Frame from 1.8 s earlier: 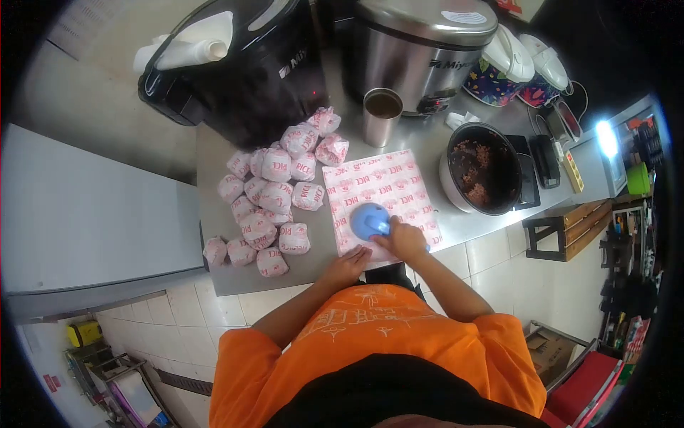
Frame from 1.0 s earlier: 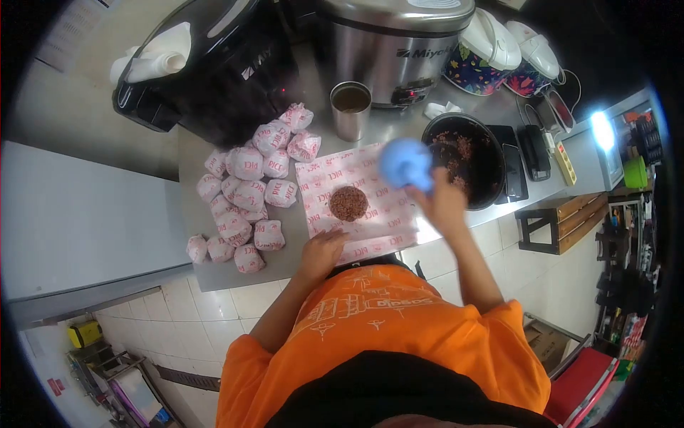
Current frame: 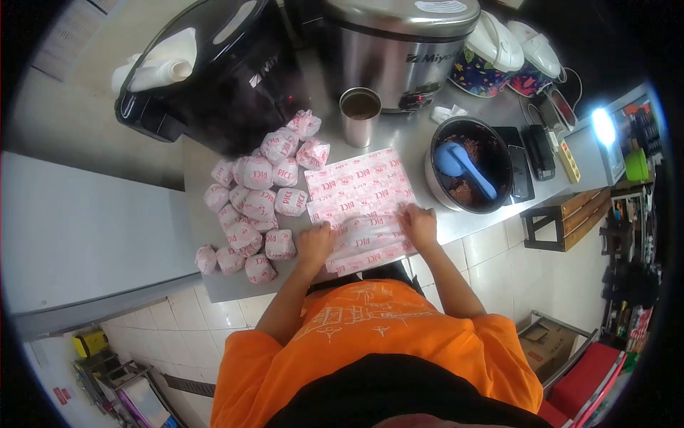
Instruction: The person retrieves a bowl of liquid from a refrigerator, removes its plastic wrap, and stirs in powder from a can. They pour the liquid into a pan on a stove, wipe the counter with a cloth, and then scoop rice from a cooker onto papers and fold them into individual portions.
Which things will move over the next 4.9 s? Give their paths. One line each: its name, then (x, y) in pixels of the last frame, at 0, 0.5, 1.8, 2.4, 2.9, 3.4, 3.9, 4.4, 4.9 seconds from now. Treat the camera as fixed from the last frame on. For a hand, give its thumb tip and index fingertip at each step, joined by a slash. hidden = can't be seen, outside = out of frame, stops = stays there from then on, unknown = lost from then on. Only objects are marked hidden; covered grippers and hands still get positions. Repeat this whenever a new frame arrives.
blue plastic rice scoop: (460, 164) (460, 164) (460, 164) (460, 164) (460, 164) (460, 164) (460, 164) (459, 160) (480, 141)
pink printed rice wrapper: (363, 229) (369, 223) (366, 240) (357, 234) (360, 236) (352, 233) (223, 225) hidden hidden
left hand: (330, 230)/(326, 227) (350, 206)/(350, 193) (350, 262)/(348, 246) (341, 239)/(336, 229) (351, 248)/(344, 235) (350, 246)/(337, 219) (223, 226)/(204, 223) (200, 221)/(189, 227) (461, 201)/(451, 169)
right hand: (403, 217)/(407, 211) (367, 253)/(358, 233) (388, 244)/(379, 231) (374, 221)/(373, 213) (375, 256)/(376, 228) (363, 243)/(359, 230) (312, 259)/(311, 231) (472, 175)/(480, 160) (488, 142)/(480, 125)

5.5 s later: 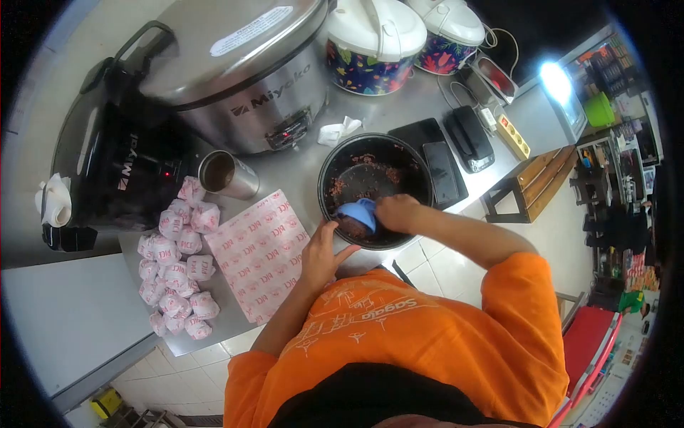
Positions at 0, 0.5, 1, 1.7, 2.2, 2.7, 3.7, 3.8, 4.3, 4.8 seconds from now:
blue plastic rice scoop: (360, 214) (351, 215) (369, 175) (375, 226) (355, 204) (366, 193) (340, 193) (343, 209) (333, 232) (271, 270)
round portion of red rice: hidden hidden hidden (342, 231) (344, 228) (358, 211) (337, 207) (341, 222) (315, 246) hidden
left hand: (357, 250)/(333, 223) (353, 250)/(329, 228) (357, 251)/(332, 233) (334, 254)/(319, 231) (343, 255)/(326, 221) (343, 247)/(322, 218) (355, 255)/(333, 232) (355, 254)/(332, 231) (303, 292)/(280, 270) (262, 321)/(261, 311)
right hand: (388, 218)/(388, 215) (374, 207)/(357, 191) (375, 178)/(362, 162) (388, 221)/(394, 214) (381, 208)/(379, 192) (389, 195)/(387, 189) (364, 191)/(365, 188) (366, 208)/(365, 203) (352, 251)/(351, 256) (282, 276)/(286, 265)

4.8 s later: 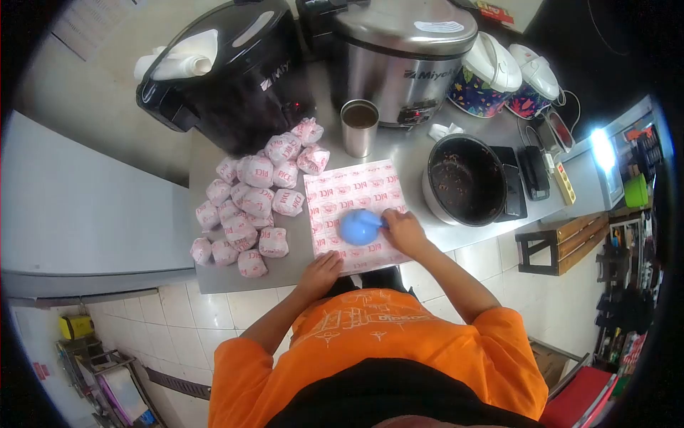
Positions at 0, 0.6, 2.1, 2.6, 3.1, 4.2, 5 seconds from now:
blue plastic rice scoop: (363, 225) (356, 225) (454, 178) stops
pink printed rice wrapper: (356, 210) (359, 205) (360, 230) (362, 224) (362, 222) (371, 235) (351, 233)
left hand: (336, 273)/(339, 261) (335, 264)/(337, 258) (335, 225)/(333, 207) (351, 216)/(353, 207) (342, 210)/(342, 192) (353, 255)/(357, 242) (338, 239)/(331, 231)
right hand: (381, 227)/(388, 219) (360, 241)/(376, 228) (363, 261)/(356, 243) (361, 254)/(352, 234) (362, 251)/(351, 231) (390, 239)/(392, 215) (366, 220)/(362, 211)

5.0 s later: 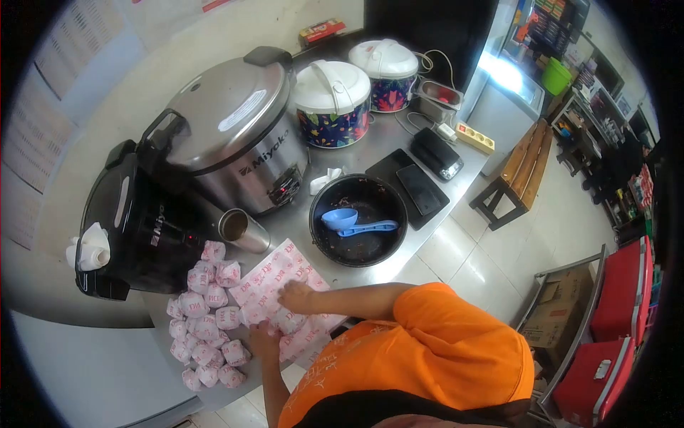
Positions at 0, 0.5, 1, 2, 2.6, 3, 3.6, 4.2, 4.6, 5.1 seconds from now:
pink printed rice wrapper: (286, 319) (291, 317) (286, 302) (287, 247) stops
stack of pink printed wrapping papers: (273, 282) (273, 282) (273, 282) (273, 282) (273, 282) (273, 282) (273, 282) (273, 282) (281, 299) (277, 305)
left hand: (278, 330)/(268, 326) (290, 333)/(278, 326) (281, 310)/(286, 305) (287, 297)/(277, 275) unknown
right hand: (292, 303)/(286, 297) (313, 326)/(296, 304) (287, 309)/(290, 294) (344, 66)/(359, 57) (325, 68)/(337, 70) (325, 74)/(337, 72) (320, 57)/(332, 61) (323, 78)/(333, 66) (305, 183)/(293, 164) (334, 321)/(310, 309)

